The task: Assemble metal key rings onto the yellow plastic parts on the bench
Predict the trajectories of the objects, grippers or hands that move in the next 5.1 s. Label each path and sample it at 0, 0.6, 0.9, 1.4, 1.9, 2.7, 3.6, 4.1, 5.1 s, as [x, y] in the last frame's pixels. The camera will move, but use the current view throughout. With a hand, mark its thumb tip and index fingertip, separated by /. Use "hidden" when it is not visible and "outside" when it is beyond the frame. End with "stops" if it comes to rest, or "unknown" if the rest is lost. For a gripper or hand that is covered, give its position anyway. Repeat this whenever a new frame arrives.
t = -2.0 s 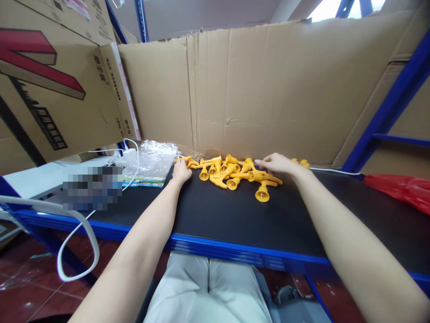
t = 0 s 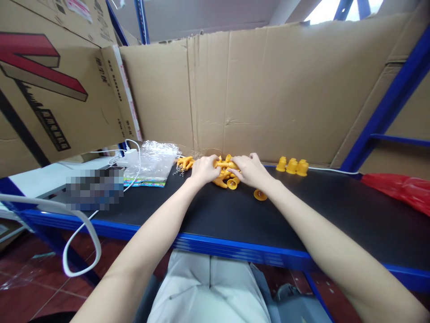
yellow T-handle with metal spiral: [219, 163] [219, 164] [218, 165] [206, 155] [192, 152] [188, 151] [185, 158] [182, 159] hidden
yellow bell-shaped cap: [234, 166] [234, 163] [233, 165] [276, 149] [314, 173] [292, 170] hidden hidden hidden
yellow T-handle with metal spiral: hidden hidden hidden [257, 172] [257, 172] [257, 172] [257, 172] [252, 168] [238, 160]
yellow bell-shaped cap: hidden hidden hidden [248, 165] [248, 165] [248, 165] [248, 165] [248, 165] [257, 143]
left hand: [217, 167]/[218, 160] [218, 169]/[219, 163] [216, 169]/[217, 162] [206, 160]/[206, 162] [200, 156]/[197, 151] [196, 156]/[194, 153] [189, 173]/[190, 163] [190, 170]/[188, 163] [229, 163]/[229, 151]
right hand: [233, 167]/[233, 165] [237, 163]/[234, 162] [235, 167]/[232, 165] [271, 152]/[274, 147] [310, 171]/[314, 171] [283, 175]/[286, 175] [261, 164]/[262, 166] [251, 170]/[253, 173] [239, 154]/[243, 152]

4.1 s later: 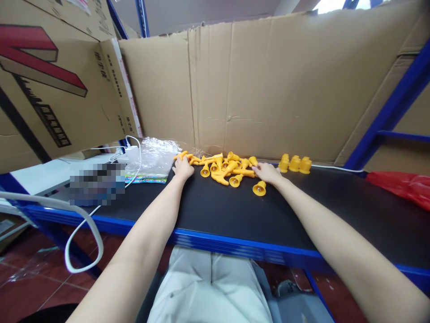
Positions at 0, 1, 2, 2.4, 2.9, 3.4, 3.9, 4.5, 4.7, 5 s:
yellow T-handle with metal spiral: [254, 166] [240, 157] [220, 153] [221, 156] [221, 158] [221, 159] [215, 153] [187, 150] [184, 153] [183, 156]
yellow bell-shaped cap: [253, 162] [259, 139] [238, 160] [240, 160] [241, 158] [242, 158] [268, 144] [302, 167] [294, 167] hidden
left hand: [191, 167]/[189, 160] [231, 160]/[231, 148] [221, 160]/[225, 148] [224, 163]/[225, 155] [224, 163]/[223, 156] [223, 163]/[222, 157] [213, 158]/[211, 156] [199, 158]/[193, 150] [195, 162]/[190, 155] [194, 166]/[190, 160]
right hand: [253, 168]/[255, 171] [241, 150]/[245, 149] [236, 163]/[233, 159] [240, 161]/[240, 160] [245, 159]/[241, 157] [246, 160]/[242, 159] [267, 148]/[268, 143] [293, 173]/[297, 173] [290, 174]/[295, 171] [280, 168]/[285, 164]

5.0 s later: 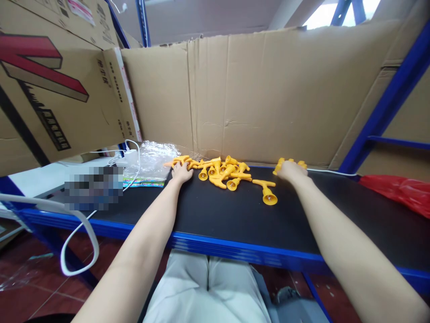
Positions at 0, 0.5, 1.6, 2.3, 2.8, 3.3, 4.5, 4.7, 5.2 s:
yellow T-handle with metal spiral: [264, 184] [263, 178] [219, 168] [218, 166] [219, 164] [215, 162] [190, 160] [187, 159] [185, 162]
yellow bell-shaped cap: [269, 196] [275, 194] [233, 169] [233, 164] [236, 161] [233, 164] [252, 159] [252, 159] [315, 155]
left hand: [192, 170]/[188, 164] [189, 167]/[188, 164] [222, 173]/[220, 172] [220, 170]/[220, 167] [223, 169]/[223, 166] [214, 167]/[218, 161] unknown
right hand: [277, 172]/[282, 168] [259, 184]/[264, 184] [234, 167]/[234, 169] [239, 163]/[235, 163] [243, 158]/[238, 159] [238, 164]/[233, 163] [254, 161]/[253, 158] [254, 162]/[252, 159] [307, 156]/[316, 153]

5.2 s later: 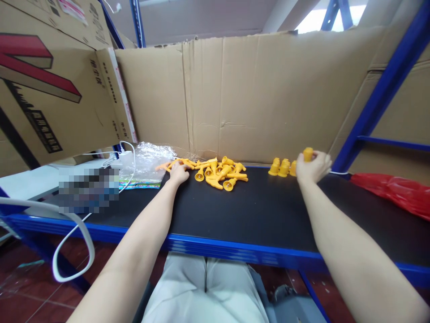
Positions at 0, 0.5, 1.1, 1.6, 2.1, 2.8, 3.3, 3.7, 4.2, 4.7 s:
yellow bell-shaped cap: [308, 155] [296, 169] hidden hidden hidden hidden hidden hidden hidden hidden
yellow T-handle with metal spiral: hidden hidden hidden [240, 167] [223, 162] [213, 161] [219, 157] [218, 157] [214, 162] [215, 164]
yellow bell-shaped cap: hidden hidden [227, 161] [227, 161] [241, 159] [234, 159] [231, 165] stops
left hand: [186, 173]/[190, 169] [187, 172]/[190, 169] [189, 167]/[191, 163] [220, 172]/[225, 166] [226, 169]/[222, 153] [213, 167]/[215, 155] [218, 167]/[225, 161] [217, 167]/[224, 159] [219, 168]/[217, 164] [219, 168]/[217, 165]
right hand: [301, 156]/[309, 153] [291, 175]/[304, 169] [233, 174]/[231, 174] [238, 171]/[237, 174] [228, 167]/[225, 161] [224, 171]/[217, 161] [229, 170]/[224, 163] [231, 169]/[231, 166] [234, 164]/[231, 164] [236, 164]/[231, 164]

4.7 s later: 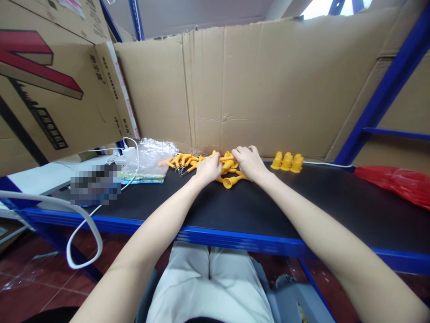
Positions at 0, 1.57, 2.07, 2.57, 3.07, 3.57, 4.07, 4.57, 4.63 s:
yellow T-handle with metal spiral: [217, 158] [190, 149] [190, 147] [187, 153] hidden hidden hidden hidden hidden
yellow bell-shaped cap: [234, 157] [278, 162] [278, 162] hidden hidden hidden hidden hidden hidden
yellow T-handle with metal spiral: [244, 177] [244, 177] [245, 176] [245, 173] [241, 162] [221, 148] [218, 160] stops
yellow bell-shaped cap: [228, 182] [228, 182] [229, 182] [256, 185] [251, 164] [234, 155] [234, 159] stops
left hand: [221, 162]/[219, 159] [192, 155]/[190, 152] [190, 156]/[195, 150] [188, 160]/[192, 153] [195, 155]/[196, 146] [223, 155]/[223, 150] [218, 166]/[218, 162] [214, 164]/[212, 167] [213, 163]/[211, 165]
right hand: [239, 158]/[234, 158] [276, 166]/[278, 160] [236, 169]/[240, 174] [242, 178]/[245, 181] [247, 165]/[244, 161] [234, 156]/[230, 152] [235, 161]/[231, 158] [233, 159]/[227, 156] [233, 160]/[226, 155]

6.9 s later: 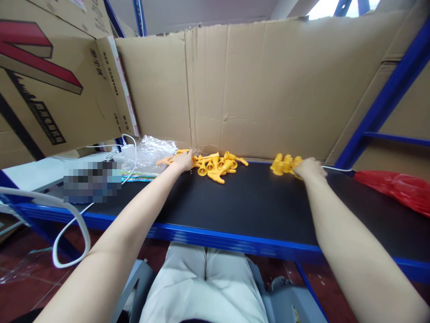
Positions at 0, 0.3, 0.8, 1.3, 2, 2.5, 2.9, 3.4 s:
yellow T-handle with bell cap: [216, 176] [216, 176] [221, 176] [239, 179] [234, 147] [237, 149] [223, 155] [222, 156]
left hand: [194, 162]/[192, 151] [192, 162]/[191, 158] [215, 170]/[216, 165] [214, 174]/[218, 168] [228, 166]/[227, 158] [231, 170]/[227, 157] [214, 160]/[213, 154] [211, 161]/[211, 154]
right hand: [294, 168]/[311, 162] [279, 155]/[283, 151] [220, 173]/[222, 174] [239, 175]/[236, 169] [231, 151]/[237, 138] [228, 150]/[236, 147] [233, 145]/[235, 155] [229, 161]/[233, 155]

